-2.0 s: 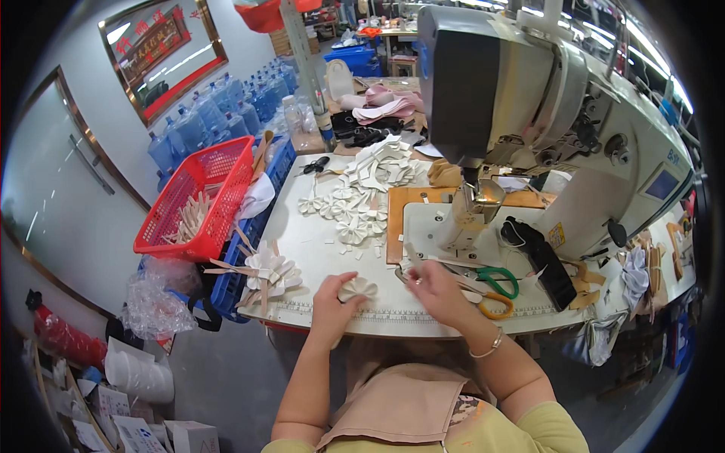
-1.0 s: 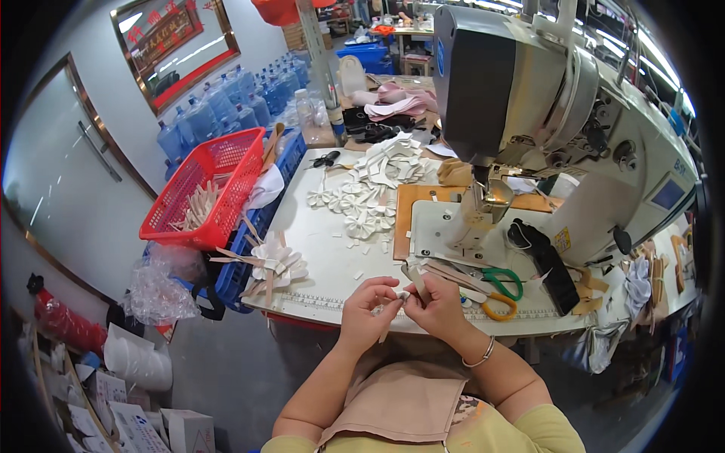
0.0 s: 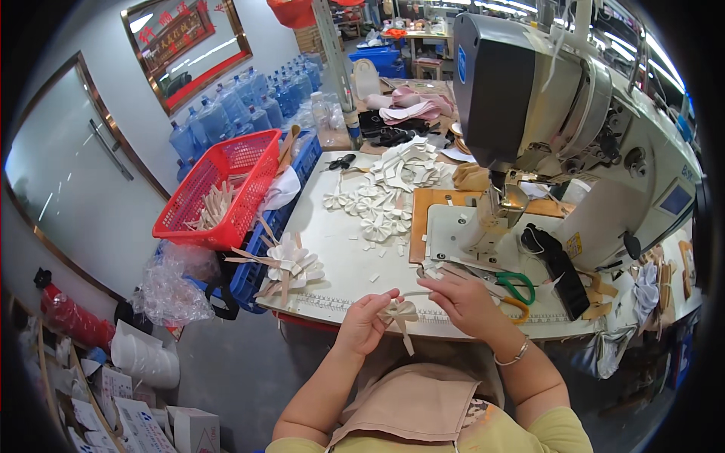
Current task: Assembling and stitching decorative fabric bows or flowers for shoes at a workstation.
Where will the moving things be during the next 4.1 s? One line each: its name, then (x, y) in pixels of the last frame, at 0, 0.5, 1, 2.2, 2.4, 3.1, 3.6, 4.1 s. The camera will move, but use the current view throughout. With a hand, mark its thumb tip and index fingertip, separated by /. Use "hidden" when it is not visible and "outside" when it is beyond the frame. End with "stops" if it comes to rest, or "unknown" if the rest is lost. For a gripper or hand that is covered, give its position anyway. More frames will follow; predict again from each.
white fabric bow with tail: (400, 311) (405, 319) (406, 315) (276, 265) (278, 263) (284, 258) stops
white fabric bow with tail: hidden hidden hidden hidden (377, 234) (381, 230) (408, 269) (415, 267)
beige fabric strip: (417, 293) (410, 310) (403, 302) (248, 258) (250, 256) hidden hidden hidden
left hand: (386, 297)/(386, 301) (399, 306)/(393, 303) (393, 303)/(391, 296) (266, 267)/(268, 252) (269, 269)/(270, 253) (376, 246)/(373, 218) (396, 272)/(393, 262) (403, 261)/(399, 263)
right hand: (432, 298)/(425, 286) (426, 319)/(426, 316) (414, 308)/(409, 307) (416, 297)/(415, 288) (440, 293)/(439, 285) (449, 284)/(451, 271) (407, 280)/(403, 273) (426, 257)/(424, 265)

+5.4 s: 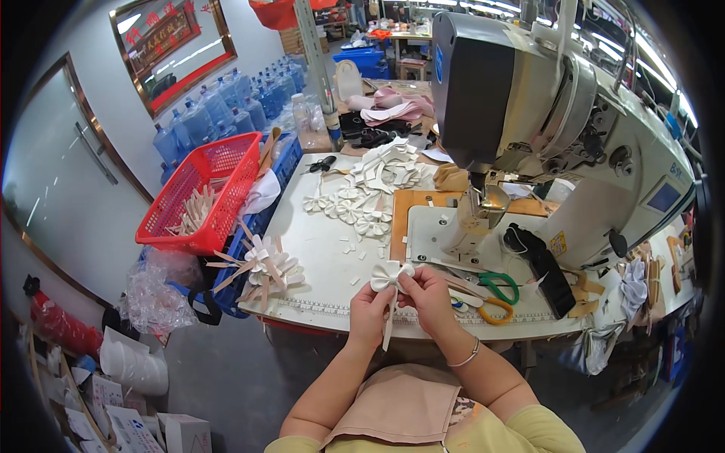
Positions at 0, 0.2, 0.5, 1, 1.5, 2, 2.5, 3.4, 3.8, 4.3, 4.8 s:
white fabric bow with tail: (392, 276) (391, 278) (395, 280) (394, 283) (394, 284) (396, 284) (396, 287) (460, 333) (493, 241) (484, 203) (485, 203)
left hand: (390, 288)/(391, 280) (388, 289)/(390, 281) (389, 292)/(395, 283) (388, 293)/(395, 286) (381, 290)/(385, 286) (380, 287)/(379, 285) (394, 298)/(394, 292) (455, 328)/(453, 328) (478, 243)/(471, 242) (465, 204)/(464, 201) (463, 203)/(464, 196)
right hand: (402, 275)/(401, 279) (401, 279)/(401, 282) (405, 278)/(404, 282) (402, 283)/(404, 287) (404, 283)/(404, 288) (404, 283)/(404, 282) (405, 288)/(411, 284) (462, 342)/(459, 317) (494, 252)/(500, 241) (494, 213)/(492, 204) (495, 215)/(491, 205)

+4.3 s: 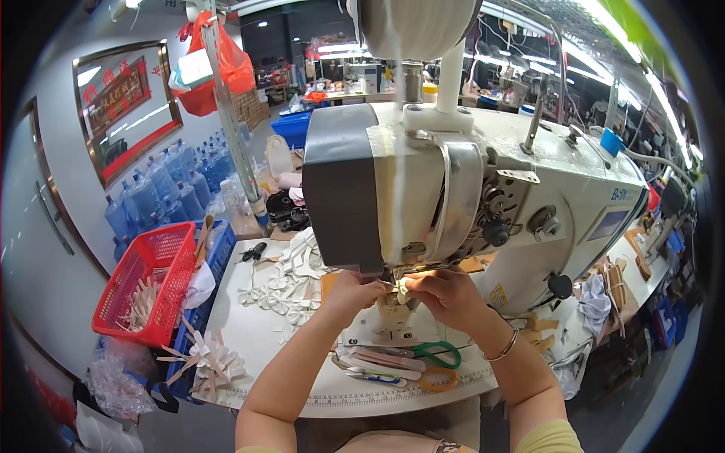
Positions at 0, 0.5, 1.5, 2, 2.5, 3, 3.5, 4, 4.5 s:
white fabric bow with tail: (401, 289) (401, 289) (402, 290) (402, 289) (402, 287) (402, 285) (387, 353) (365, 377) (348, 374)
left hand: (386, 288)/(386, 283) (383, 288)/(385, 279) (381, 289)/(382, 279) (382, 287)/(383, 283) (383, 281)/(383, 280) (381, 287)/(384, 282) (379, 368)/(372, 367) (362, 392)/(358, 389) (347, 384)/(346, 379)
right hand: (416, 293)/(411, 286) (417, 294)/(410, 286) (418, 294)/(410, 288) (418, 294)/(412, 286) (415, 291)/(411, 283) (415, 290)/(411, 282) (409, 369)/(409, 349) (375, 385)/(367, 369) (358, 383)/(356, 374)

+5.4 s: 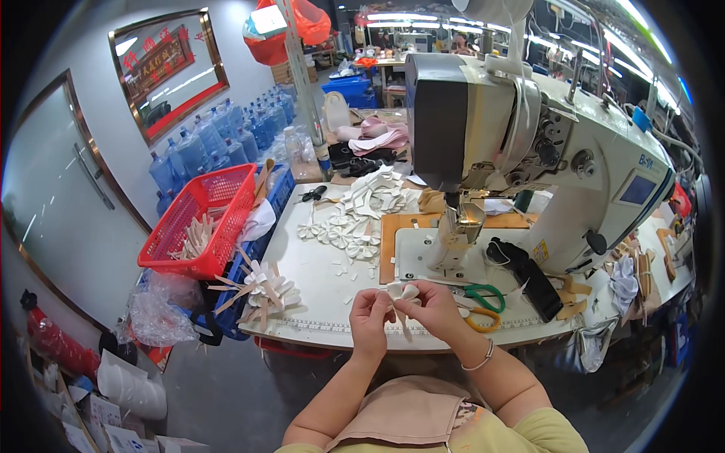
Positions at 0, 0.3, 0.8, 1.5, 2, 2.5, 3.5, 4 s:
white fabric bow with tail: (402, 294) (395, 290) (395, 287) (393, 286) (392, 291) (392, 294) (384, 291) (381, 299)
left hand: (382, 294)/(381, 295) (375, 289)/(376, 293) (381, 285)/(379, 287) (379, 297)/(373, 290) (387, 305)/(375, 287) (371, 292)/(372, 295) (374, 297)/(370, 292) (367, 301)/(365, 299)
right hand: (399, 304)/(400, 298) (387, 301)/(389, 293) (397, 290)/(401, 287) (402, 280)/(402, 275) (390, 298)/(389, 289) (384, 299)/(385, 292) (393, 291)/(392, 287) (375, 306)/(379, 300)

